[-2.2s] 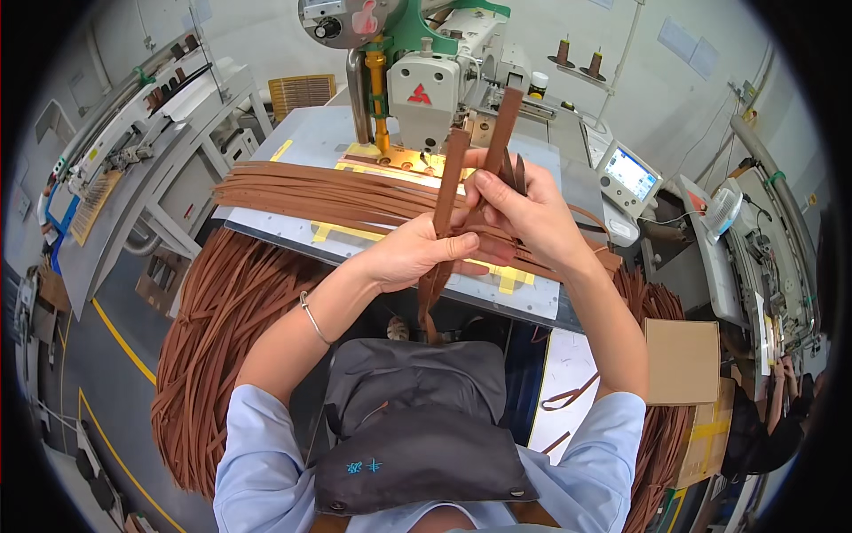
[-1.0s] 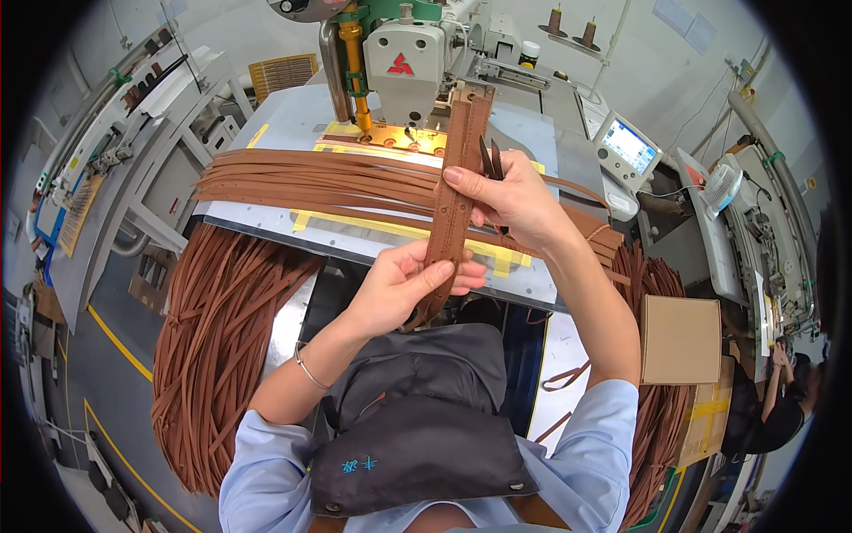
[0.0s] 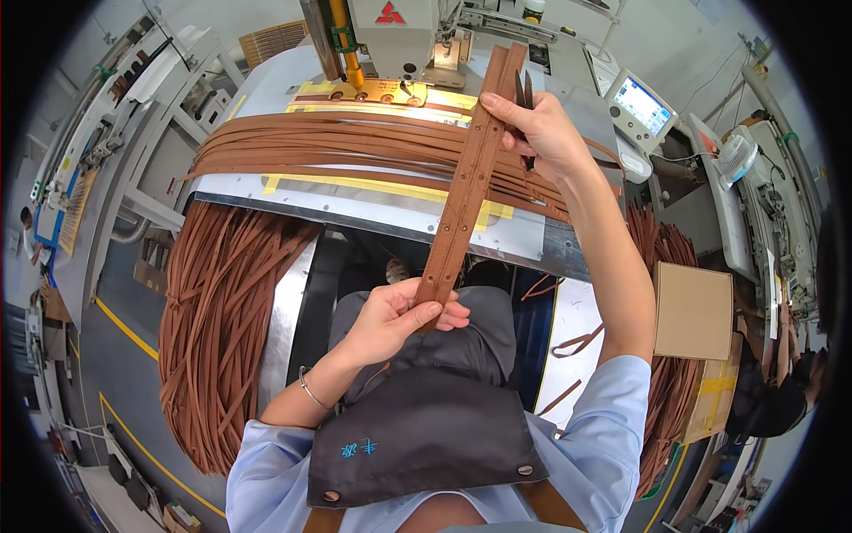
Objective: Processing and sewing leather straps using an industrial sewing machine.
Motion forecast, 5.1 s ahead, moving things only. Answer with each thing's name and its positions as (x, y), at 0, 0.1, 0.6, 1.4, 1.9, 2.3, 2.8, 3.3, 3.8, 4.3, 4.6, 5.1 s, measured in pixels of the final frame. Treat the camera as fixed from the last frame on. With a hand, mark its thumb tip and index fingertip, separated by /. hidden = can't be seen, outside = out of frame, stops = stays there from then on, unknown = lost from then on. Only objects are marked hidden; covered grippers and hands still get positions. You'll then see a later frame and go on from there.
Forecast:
pair of brown leather straps: (445, 260) (445, 259) (443, 261) (299, 264) (328, 184) (361, 182) (386, 195) stops
metal thread snips: (524, 99) (524, 99) (519, 98) (387, 315) (466, 193) (466, 185) (461, 185) (479, 185) (485, 180) (545, 200) (553, 207) (539, 179)
bundle of brown leather straps: (399, 147) (399, 147) (399, 147) (399, 147) (399, 147) (386, 149) (399, 163) (395, 165) (399, 168) (412, 170) (406, 176) (399, 174)
left hand: (438, 303)/(453, 294) (438, 303)/(455, 295) (437, 300)/(455, 293) (180, 198)/(195, 185) (163, 152)/(169, 152) (291, 132)/(283, 111) (288, 160)/(287, 124) (297, 160)/(295, 125) (357, 165)/(344, 130) (406, 174)/(383, 136) (391, 185)/(388, 144) (315, 158)/(309, 127)
right hand: (481, 96)/(486, 114) (481, 98)/(485, 116) (477, 98)/(483, 114) (363, 340)/(348, 321) (478, 220)/(466, 185) (468, 219)/(468, 180) (439, 199)/(459, 143) (456, 200)/(474, 153) (480, 178)/(486, 152) (538, 189)/(540, 175) (549, 198)/(548, 183) (533, 176)/(530, 166)

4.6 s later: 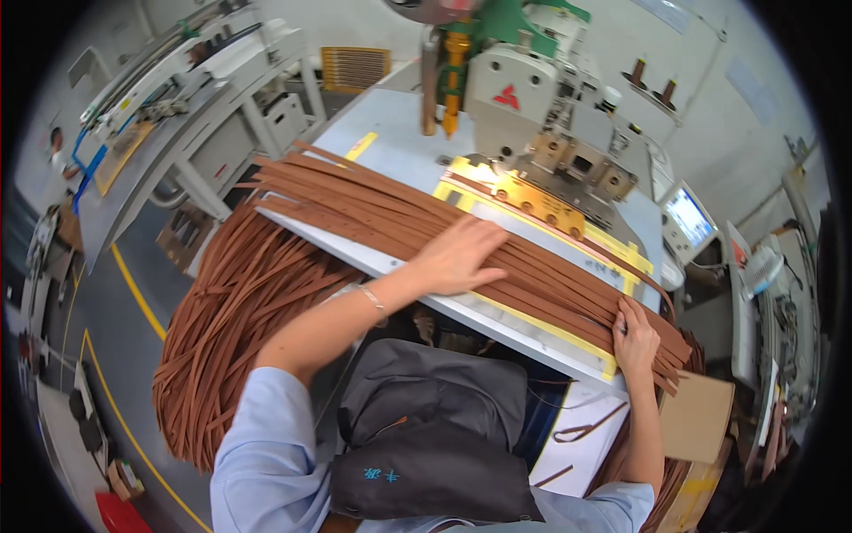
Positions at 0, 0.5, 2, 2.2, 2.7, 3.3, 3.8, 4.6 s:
metal thread snips: (622, 324) (621, 299) (573, 292) stops
left hand: (500, 276)/(504, 233) (422, 220)/(421, 183) (489, 205)/(496, 200) stops
right hand: (621, 316)/(623, 302) (616, 296)/(616, 287) (578, 292)/(577, 276) stops

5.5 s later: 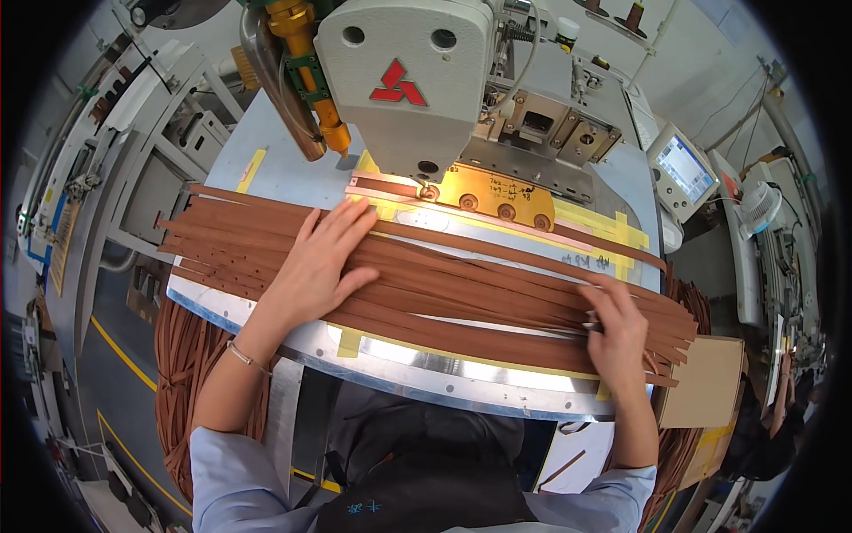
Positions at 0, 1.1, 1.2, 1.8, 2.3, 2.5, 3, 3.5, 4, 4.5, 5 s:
metal thread snips: (592, 321) (577, 310) (578, 309) (570, 306) (566, 306) (567, 307) (566, 304) (567, 306) (571, 310) (578, 314) (596, 311)
left hand: (371, 262)/(367, 208) (363, 266)/(363, 216) (364, 265)/(365, 215) (461, 280)/(473, 269) (493, 300)/(508, 289) (475, 308)/(486, 297) (292, 439)/(303, 432) (362, 277)/(363, 222) unknown
right hand: (601, 324)/(589, 291) (577, 306)/(573, 279) (573, 300)/(570, 275) (569, 296)/(569, 276) (568, 303)/(565, 278) (569, 300)/(567, 277) (565, 300)/(565, 277) (569, 301)/(566, 276) (569, 303)/(569, 277) (579, 306)/(581, 280) (597, 302)/(603, 290)

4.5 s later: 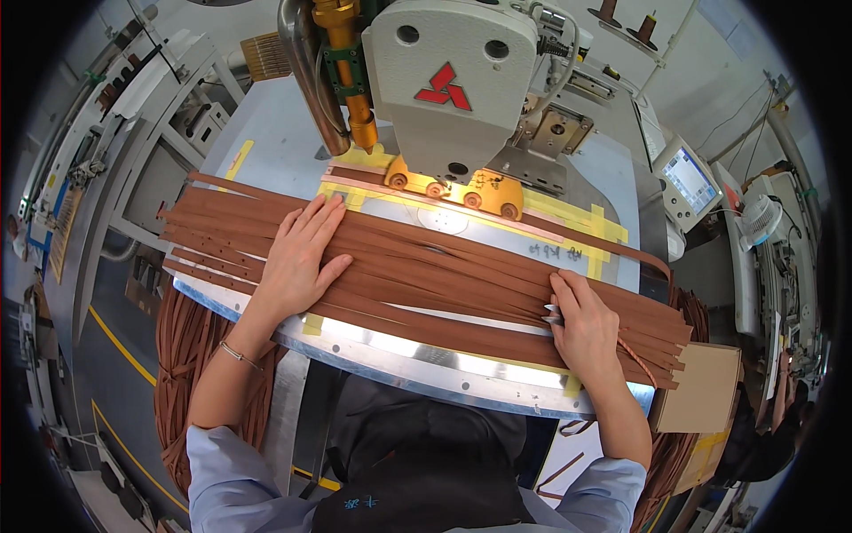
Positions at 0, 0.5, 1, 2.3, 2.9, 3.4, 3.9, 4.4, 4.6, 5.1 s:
metal thread snips: (554, 313) (574, 311) (576, 312) (577, 311) (574, 313) (573, 315) (573, 316) (600, 313) (610, 316) (441, 224)
left hand: (347, 258)/(340, 206) (362, 265)/(357, 215) (363, 262)/(357, 214) unknown
right hand: (555, 305)/(556, 278) (576, 302)/(582, 290) (579, 307)/(578, 285) (579, 311)/(579, 282) (579, 313)/(575, 284) (576, 312)/(573, 284) (572, 307)/(573, 282) (592, 301)/(593, 283) (592, 318)/(598, 287) (440, 241)/(445, 215)

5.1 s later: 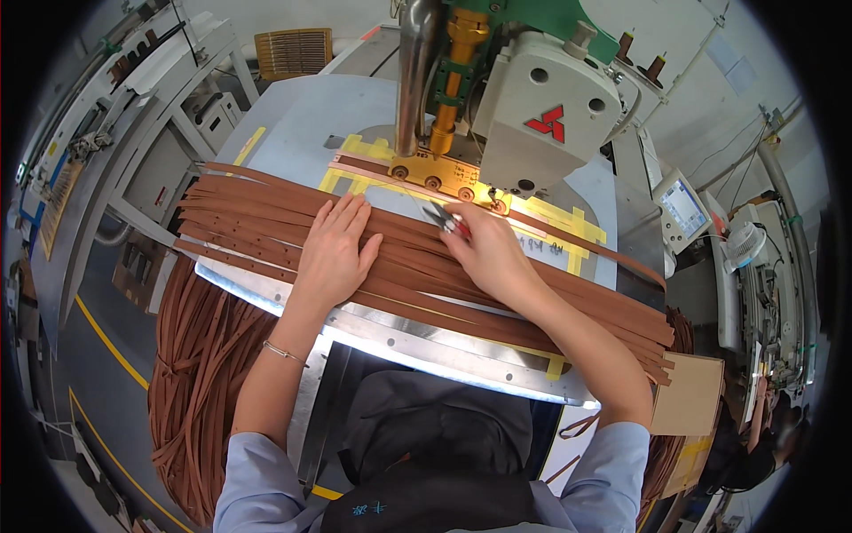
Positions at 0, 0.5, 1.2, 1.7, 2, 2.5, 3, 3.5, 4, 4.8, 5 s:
metal thread snips: (447, 221) (436, 178) (442, 224) (526, 313) (531, 310) (540, 309) (547, 302) (553, 294) (523, 241) (548, 190) (531, 224)
left hand: (372, 235)/(365, 203) (375, 232)/(366, 203) (370, 230)/(363, 204) (367, 259)/(368, 207) (376, 253)/(374, 201) (383, 246)/(381, 199) (382, 246)/(381, 200) (385, 252)/(382, 204) (399, 259)/(388, 207) (410, 264)/(400, 218) (407, 261)/(398, 216)
right hand: (446, 237)/(451, 213) (433, 187)/(442, 181) (445, 235)/(453, 215) (528, 322)/(538, 280) (529, 321)/(545, 278) (537, 320)/(551, 277) unknown

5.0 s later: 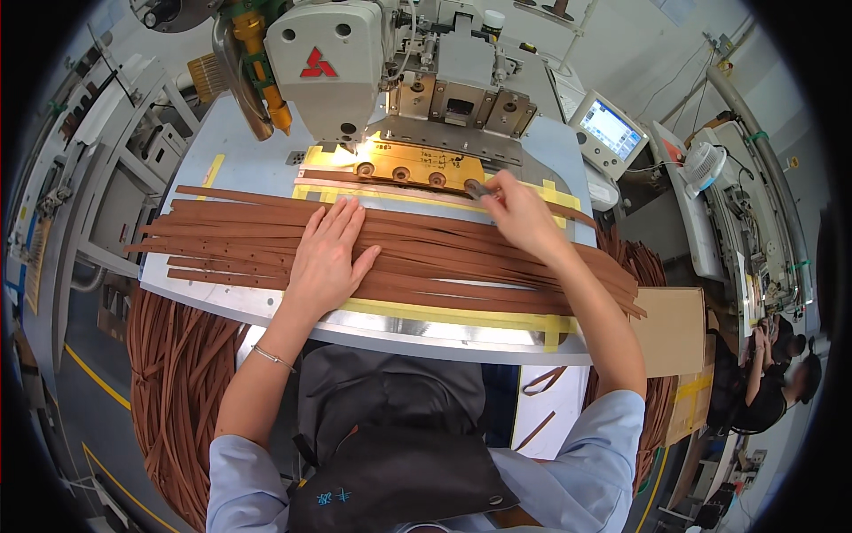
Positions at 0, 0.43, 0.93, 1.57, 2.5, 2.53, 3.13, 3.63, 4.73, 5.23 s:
metal thread snips: (479, 191) (471, 190) (477, 190) (533, 204) (404, 277) (398, 271) (462, 208) (588, 225) (557, 213) (560, 219)
brown leather strap: (559, 209) (533, 204) (539, 207) (510, 205) (366, 323) (364, 329) (348, 397) (251, 330) stops
brown leather strap: (399, 215) (399, 215) (399, 215) (399, 215) (399, 215) (399, 215) (436, 204) (534, 211) (529, 204) (538, 207)
left hand: (374, 247)/(358, 208) (373, 246)/(358, 209) (372, 246)/(359, 211) (380, 247)/(367, 214) (325, 338)/(349, 330) (308, 345)/(335, 333) (155, 332)/(152, 317) (366, 249)/(368, 214) (361, 212)/(356, 179) (368, 211)/(365, 179)
right hand: (484, 197)/(494, 187) (467, 195)/(482, 189) (480, 190)/(492, 185) (529, 210)/(534, 202) (409, 285)/(402, 270) (401, 281)/(395, 266) (458, 218)/(461, 207) (574, 237)/(581, 225) (556, 220)/(554, 201) (558, 222)/(548, 207)

